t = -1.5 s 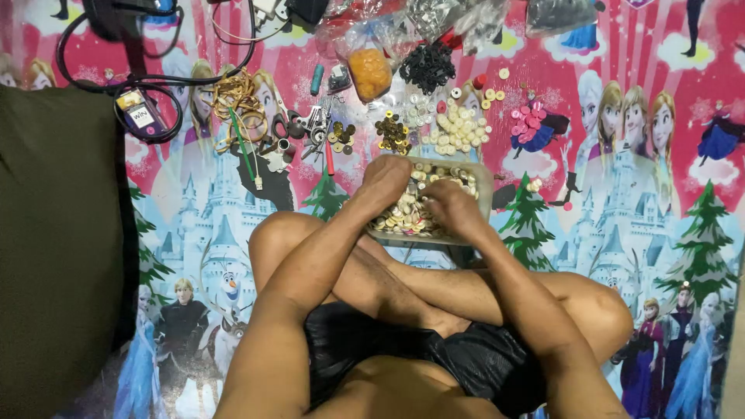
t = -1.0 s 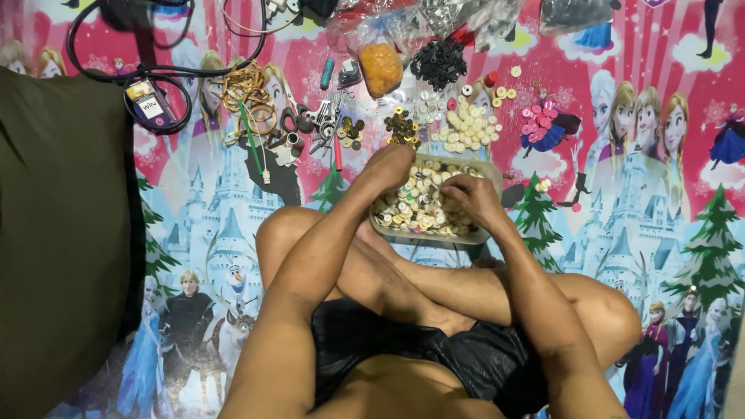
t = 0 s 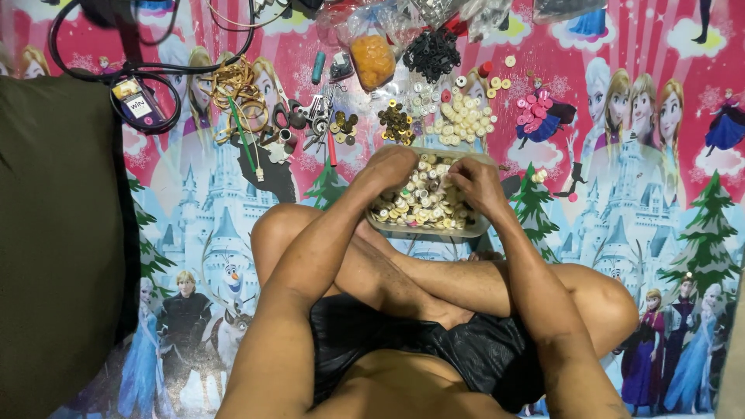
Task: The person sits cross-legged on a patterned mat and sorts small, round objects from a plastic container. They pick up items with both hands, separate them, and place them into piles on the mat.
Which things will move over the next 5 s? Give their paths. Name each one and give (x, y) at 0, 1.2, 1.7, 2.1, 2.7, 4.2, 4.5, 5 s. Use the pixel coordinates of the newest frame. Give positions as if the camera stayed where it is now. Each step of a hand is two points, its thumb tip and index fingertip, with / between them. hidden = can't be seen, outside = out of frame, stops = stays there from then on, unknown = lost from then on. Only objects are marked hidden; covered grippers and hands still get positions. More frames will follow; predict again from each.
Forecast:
left hand: (402, 174)/(406, 176) (403, 179)/(406, 182) (398, 172)/(402, 170) (396, 178)/(403, 170) (386, 217)/(390, 214) (420, 186)/(421, 190) (395, 166)/(399, 159) (398, 185)/(397, 181)
right hand: (448, 175)/(449, 171) (441, 187)/(436, 182) (426, 191)/(419, 183) (437, 187)/(430, 179) (428, 216)/(424, 208) (430, 199)/(429, 191) stops

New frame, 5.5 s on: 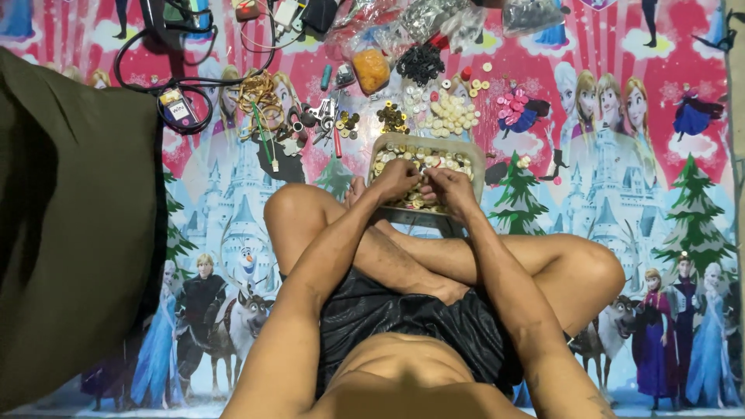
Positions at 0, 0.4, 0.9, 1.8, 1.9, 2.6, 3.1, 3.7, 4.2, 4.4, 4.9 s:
left hand: (421, 182)/(419, 184) (414, 184)/(411, 181) (431, 192)/(434, 188) (405, 172)/(406, 164) (418, 181)/(417, 171) (448, 197)/(432, 181) (424, 182)/(417, 163) (424, 191)/(427, 179) (420, 193)/(427, 175) (431, 195)/(433, 185) (406, 175)/(412, 166)
right hand: (431, 173)/(424, 172) (429, 179)/(428, 175) (441, 170)/(441, 168) (437, 174)/(434, 172) (436, 172)/(431, 173) (436, 176)/(432, 174) (443, 175)/(441, 170) (445, 170)/(443, 166) stops

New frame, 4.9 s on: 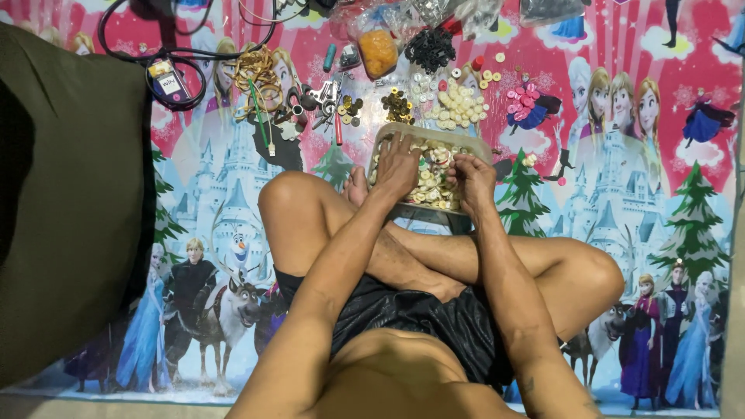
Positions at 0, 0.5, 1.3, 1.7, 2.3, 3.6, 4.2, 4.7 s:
left hand: (411, 167)/(418, 157) (411, 172)/(411, 168) (408, 175)/(411, 175) (407, 162)/(412, 157) (421, 174)/(430, 174) (423, 178)/(420, 178) (429, 176)/(433, 172) (432, 173)/(435, 171)
right hand: (457, 161)/(455, 156) (462, 158)/(461, 154) (460, 157)/(457, 153) (461, 159)/(459, 154) (452, 165)/(451, 159) (442, 173)/(439, 168) stops

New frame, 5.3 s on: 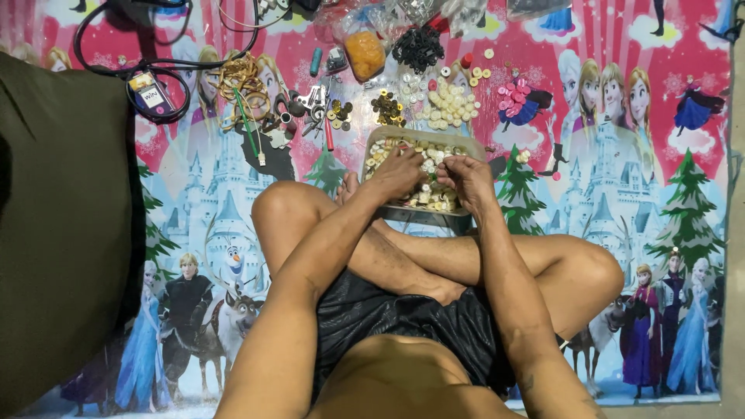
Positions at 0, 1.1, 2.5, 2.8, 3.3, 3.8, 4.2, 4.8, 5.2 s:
small bunch of gold buttons: hidden hidden hidden hidden hidden hidden (423, 135) (399, 93) (408, 90)
left hand: (422, 180)/(425, 183) (437, 178)/(436, 175) (438, 182)/(436, 180) (434, 180)/(432, 181) (436, 183)/(433, 183) (436, 173)/(438, 170) (422, 138)/(428, 132) (387, 100)/(391, 98) (380, 90)/(385, 89)
right hand: (448, 161)/(446, 159) (448, 166)/(444, 162) (451, 167)/(448, 162) (451, 167)/(449, 162) (454, 164)/(452, 159) (454, 162)/(447, 161) (439, 139)/(430, 133) (401, 95)/(398, 88) (412, 87)/(403, 82)

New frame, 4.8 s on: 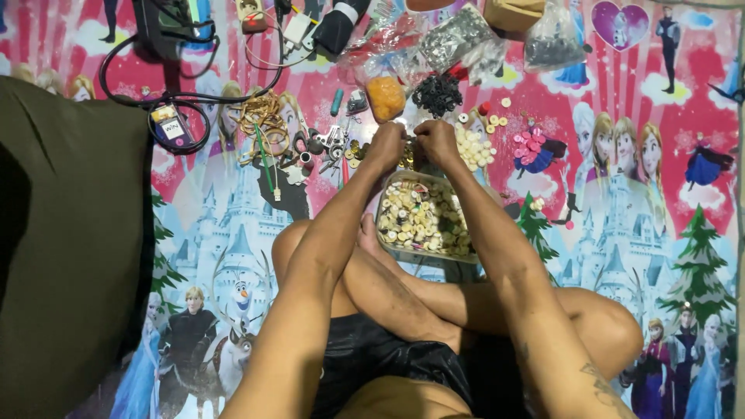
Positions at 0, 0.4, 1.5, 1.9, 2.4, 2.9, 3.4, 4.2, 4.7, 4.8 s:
small bunch of gold buttons: (414, 135) (425, 136) (429, 150) (426, 152) (423, 152) (416, 149) (418, 146) hidden hidden hidden
left hand: (403, 144)/(407, 141) (397, 134)/(402, 133) (389, 154)/(391, 153) (394, 157)/(398, 159) (392, 149)/(396, 150) (392, 141)/(390, 139) (390, 141)/(390, 152) (386, 139)/(388, 140) (395, 145)/(384, 139) (395, 146)/(384, 140)
right hand: (416, 137)/(413, 130) (429, 133)/(420, 128) (431, 148)/(425, 143) (427, 154)/(426, 148) (427, 152)/(424, 147) (420, 148)/(418, 142) (425, 147)/(422, 144) (426, 150)/(421, 146) (423, 148)/(421, 140) (425, 145)/(425, 136)

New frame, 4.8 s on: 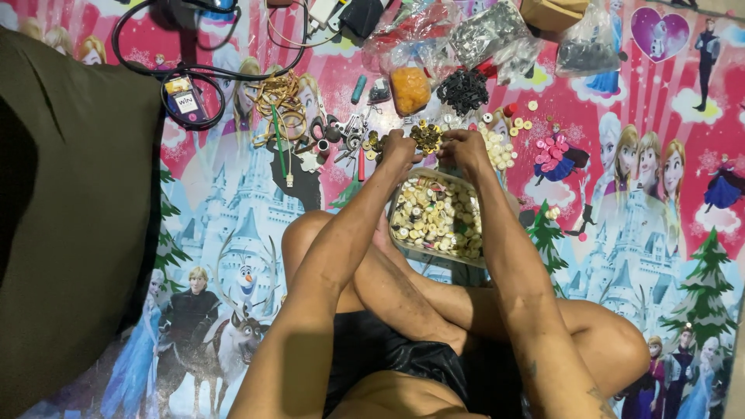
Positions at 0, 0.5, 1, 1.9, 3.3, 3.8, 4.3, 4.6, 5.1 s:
left hand: (410, 140)/(399, 133) (411, 140)/(400, 132) (407, 140)/(398, 133) (426, 133)/(433, 125) (431, 205)/(433, 203) (427, 208)/(433, 206) (428, 216)/(430, 215) (435, 207)/(444, 209) (424, 205)/(428, 205)
right hand: (443, 143)/(443, 133) (447, 143)/(443, 132) (444, 140)/(437, 131) (477, 155)/(469, 140) (499, 215)/(490, 204) (469, 226)/(460, 213) (462, 227)/(456, 221) (470, 217)/(463, 208) (463, 222)/(458, 215)

